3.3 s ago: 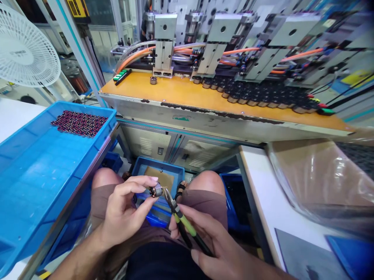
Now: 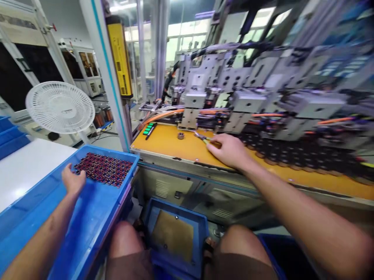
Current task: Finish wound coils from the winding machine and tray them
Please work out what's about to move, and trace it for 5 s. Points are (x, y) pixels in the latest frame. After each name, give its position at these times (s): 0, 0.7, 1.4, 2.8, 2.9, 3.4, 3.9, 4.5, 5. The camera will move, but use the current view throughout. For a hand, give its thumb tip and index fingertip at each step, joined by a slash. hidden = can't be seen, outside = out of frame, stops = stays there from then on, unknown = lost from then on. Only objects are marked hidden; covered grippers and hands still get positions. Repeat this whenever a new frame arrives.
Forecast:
green and black cutting pliers: (207, 141) (203, 138) (225, 151) stops
copper-wound stator coil: (181, 136) (174, 133) outside outside outside outside outside outside outside
left hand: (88, 165)/(78, 160) (185, 137)/(177, 124) outside/(214, 276) outside outside outside outside outside outside
right hand: (208, 145)/(210, 144) (204, 144)/(207, 142) outside/(271, 256) outside outside outside outside outside outside

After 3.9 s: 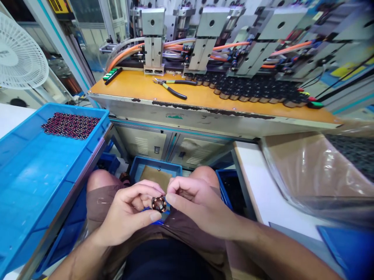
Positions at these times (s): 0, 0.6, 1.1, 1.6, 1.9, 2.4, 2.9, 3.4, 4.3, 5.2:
copper-wound stator coil: (159, 205) (165, 215) (161, 208) (159, 210) (158, 211) (158, 218) (161, 217) (164, 210) (169, 217) (168, 219)
left hand: (161, 215)/(163, 199) (164, 225)/(168, 209) (163, 222)/(164, 202) (161, 228)/(163, 202) (162, 233)/(164, 203) (157, 240)/(164, 209) (161, 238)/(166, 210) (166, 234)/(167, 195) (148, 217)/(164, 204) (146, 240)/(145, 204)
right hand: (166, 195)/(172, 205) (154, 203)/(162, 207) (167, 202)/(168, 207) (168, 203)/(172, 215) (168, 206)/(174, 218) (177, 215)/(166, 207) (175, 218)/(170, 223) (175, 206)/(174, 212) (182, 218)/(176, 224) (178, 218)/(173, 222)

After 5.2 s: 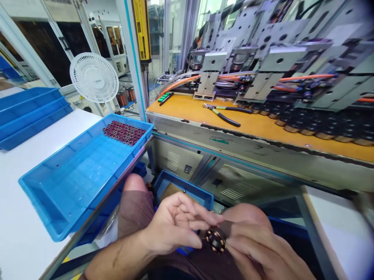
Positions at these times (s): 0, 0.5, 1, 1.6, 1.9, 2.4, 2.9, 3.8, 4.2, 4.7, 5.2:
copper-wound stator coil: (216, 240) (215, 227) (214, 244) (215, 228) (214, 223) (209, 212) (209, 209) (220, 208) (215, 209) (213, 209) (205, 208)
left hand: (202, 247)/(198, 214) (214, 245)/(210, 222) (200, 225)/(215, 241) (192, 216)/(198, 206) (208, 216)/(213, 219) (211, 224)/(192, 209) (208, 222)/(205, 209) (187, 187)/(192, 185) (218, 223)/(217, 201) (209, 220)/(218, 206) (205, 216)/(213, 210)
right hand: (230, 243)/(224, 246) (233, 237)/(227, 232) (238, 245)/(227, 248) (233, 231)/(227, 236) (235, 225)/(230, 232) (230, 212)/(230, 220) (216, 216)/(221, 228) (216, 213)/(220, 206) (221, 220)/(220, 212) (225, 221)/(223, 223) (253, 214)/(255, 225)

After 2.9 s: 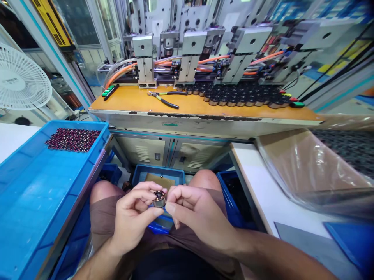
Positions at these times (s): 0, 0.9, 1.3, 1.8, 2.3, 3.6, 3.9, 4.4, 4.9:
green and black cutting pliers: (164, 98) (164, 98) (164, 98) (164, 98) (164, 98) (161, 101) (174, 122) (175, 220) (171, 217)
copper-wound stator coil: (159, 199) (168, 194) (166, 195) (163, 197) (157, 199) (129, 191) (131, 190) (143, 189) (144, 190)
left hand: (162, 210)/(155, 200) (143, 184)/(147, 180) (170, 207)/(165, 188) (164, 208)/(166, 192) (159, 206)/(163, 198) (129, 199)/(131, 196) (132, 198)/(134, 194) (143, 198)/(146, 193) (145, 200)/(148, 194)
right hand: (162, 204)/(170, 212) (166, 199)/(167, 192) (173, 203)/(170, 196) (172, 205)/(170, 207) (193, 187)/(195, 196) (153, 109)/(164, 106) (179, 133)/(169, 120) (188, 251)/(173, 207) (179, 243)/(167, 205)

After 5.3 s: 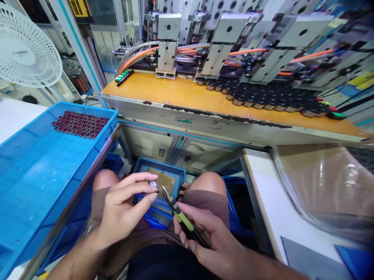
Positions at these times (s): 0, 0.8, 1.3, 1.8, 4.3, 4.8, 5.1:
green and black cutting pliers: (182, 218) (186, 220) (182, 219) (182, 217) (163, 72) stops
copper-wound stator coil: (154, 186) (155, 191) (156, 194) (155, 193) hidden hidden hidden
left hand: (152, 197)/(157, 192) (151, 202)/(142, 195) (151, 204)/(146, 197) (151, 204)/(145, 195) unknown
right hand: (185, 240)/(175, 204) (196, 249)/(185, 207) (191, 247)/(184, 208) (189, 245)/(178, 206) unknown

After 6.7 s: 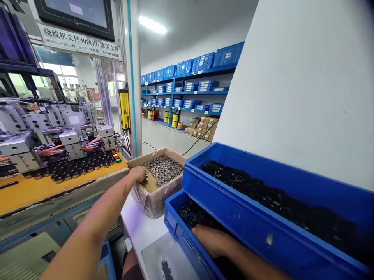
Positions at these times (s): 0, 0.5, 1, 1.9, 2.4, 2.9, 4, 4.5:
bare silver stator core: (145, 177) (123, 234) outside outside outside outside outside outside
left hand: (149, 176)/(147, 172) (128, 241)/(127, 229) outside/(85, 275) outside/(124, 278) outside/(123, 273) outside/(123, 275) outside outside/(114, 278)

